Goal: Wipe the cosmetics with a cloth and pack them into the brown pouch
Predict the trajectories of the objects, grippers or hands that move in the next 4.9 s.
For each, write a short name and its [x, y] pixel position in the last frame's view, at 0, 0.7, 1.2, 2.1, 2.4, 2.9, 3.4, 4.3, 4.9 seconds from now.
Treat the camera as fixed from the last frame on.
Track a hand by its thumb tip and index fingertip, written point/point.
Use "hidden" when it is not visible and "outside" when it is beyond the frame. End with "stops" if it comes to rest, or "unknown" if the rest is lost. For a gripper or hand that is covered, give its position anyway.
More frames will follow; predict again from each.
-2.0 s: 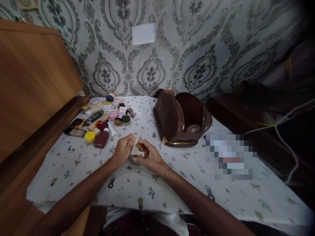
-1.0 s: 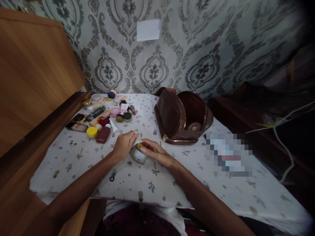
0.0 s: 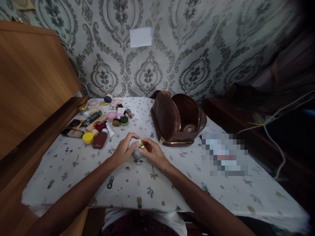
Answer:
frosted jar with gold lid: [139, 150] [137, 150] [137, 151] [140, 147] [134, 153] [134, 150] [130, 154] [135, 144] [139, 139]
small white cloth: [134, 144] [129, 145] [131, 144] [130, 144] [127, 142] [126, 141] [126, 142] [125, 142] [130, 142]
left hand: [137, 141]/[139, 138] [134, 140]/[135, 146] [135, 138]/[137, 141] [135, 138]/[138, 138] [133, 137]/[134, 141] [132, 135]/[134, 139] [135, 137]/[132, 142] [123, 128]/[137, 135] [138, 142]/[140, 135]
right hand: [138, 149]/[139, 144] [136, 151]/[139, 144] [133, 161]/[134, 141] [134, 153]/[138, 142] [133, 161]/[132, 144] [131, 158]/[135, 141] [131, 162]/[129, 144] [144, 141]/[139, 142] [137, 147]/[144, 135]

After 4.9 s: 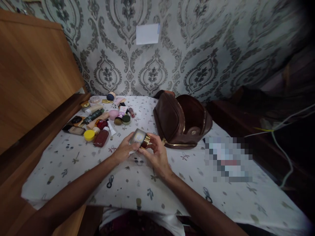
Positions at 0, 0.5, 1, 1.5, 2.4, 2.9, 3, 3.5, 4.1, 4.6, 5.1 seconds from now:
frosted jar with gold lid: [141, 139] [143, 139] [144, 141] [137, 145] [140, 142] [136, 146] [136, 145] [139, 146] [141, 148] [142, 149] [138, 151]
left hand: [140, 143]/[142, 136] [146, 146]/[140, 135] [134, 135]/[132, 139] [128, 132]/[128, 136] [131, 136]/[135, 132] [130, 130]/[138, 136] [130, 129]/[139, 136] [136, 133]/[142, 141] [137, 134]/[137, 142] [136, 134]/[136, 141] [133, 132]/[136, 135]
right hand: [139, 148]/[146, 135] [145, 147]/[144, 136] [143, 147]/[144, 136] [140, 151]/[142, 139] [144, 144]/[144, 139] [137, 155]/[140, 139] [137, 154]/[139, 140] [138, 153]/[140, 137] [134, 157]/[141, 136] [134, 156]/[140, 139] [137, 157]/[137, 142]

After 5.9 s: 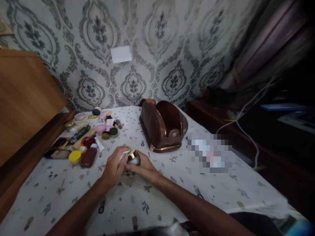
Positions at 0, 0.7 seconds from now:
right hand: [125, 166]/[127, 156] [126, 170]/[130, 147]

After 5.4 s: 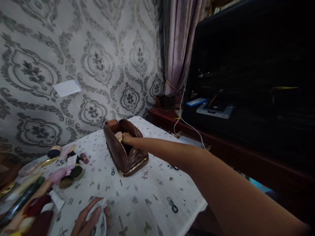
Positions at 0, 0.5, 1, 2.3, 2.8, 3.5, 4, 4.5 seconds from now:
frosted jar with gold lid: [7, 191] [7, 191] [7, 191] [7, 191] [9, 193] [12, 199] [81, 201] [83, 210]
small white cloth: hidden [99, 216] [91, 214] hidden hidden hidden [59, 216] [73, 212]

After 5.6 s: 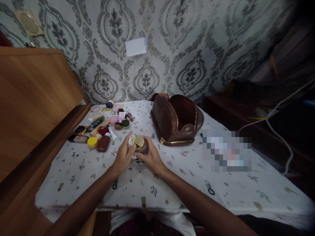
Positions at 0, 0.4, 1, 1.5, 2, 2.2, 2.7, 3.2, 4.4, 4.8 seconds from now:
frosted jar with gold lid: [141, 144] [144, 143] [143, 148] [138, 151] [141, 147] [143, 146] [138, 149] [143, 143] stops
small white cloth: [132, 143] [135, 145] [137, 146] [131, 149] [133, 149] [138, 148] [130, 150] [140, 146] [136, 148] [135, 145]
left hand: [135, 144]/[133, 132] [132, 150]/[136, 134] [134, 152]/[140, 138] [131, 142]/[137, 142] [132, 144]/[138, 139] [136, 150]/[143, 142] [130, 142]/[136, 138] [139, 152]/[144, 140] [135, 145]/[139, 138] [146, 154]/[140, 138]
right hand: [134, 151]/[139, 138] [137, 149]/[141, 136] [137, 153]/[138, 138] [135, 157]/[134, 142] [135, 154]/[138, 140] [136, 152]/[139, 140] [137, 150]/[135, 143] [146, 136]/[142, 137] [148, 138]/[145, 137] [146, 140]/[143, 136]

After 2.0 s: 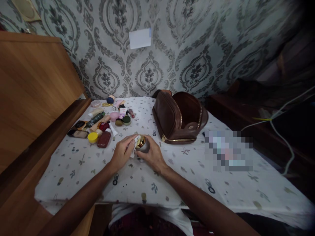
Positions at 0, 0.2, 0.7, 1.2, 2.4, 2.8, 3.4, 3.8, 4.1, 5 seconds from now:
small white cloth: [134, 146] [140, 145] [131, 146] [143, 143] [138, 145] [137, 142] [136, 143] [131, 140] [131, 140] [136, 142]
left hand: [135, 141]/[140, 136] [138, 147]/[145, 139] [132, 139]/[138, 135] [141, 149]/[146, 137] [137, 142]/[141, 135] [148, 151]/[142, 135] [148, 154]/[141, 135] [142, 151]/[136, 133] [145, 152]/[135, 133] [144, 153]/[141, 133]
right hand: [136, 150]/[140, 137] [138, 149]/[141, 137] [140, 147]/[137, 140] [148, 134]/[144, 134] [151, 135]/[147, 134] [149, 138]/[146, 133] [147, 137]/[145, 135] [147, 137]/[142, 134] [145, 139]/[143, 136] [144, 139]/[142, 133]

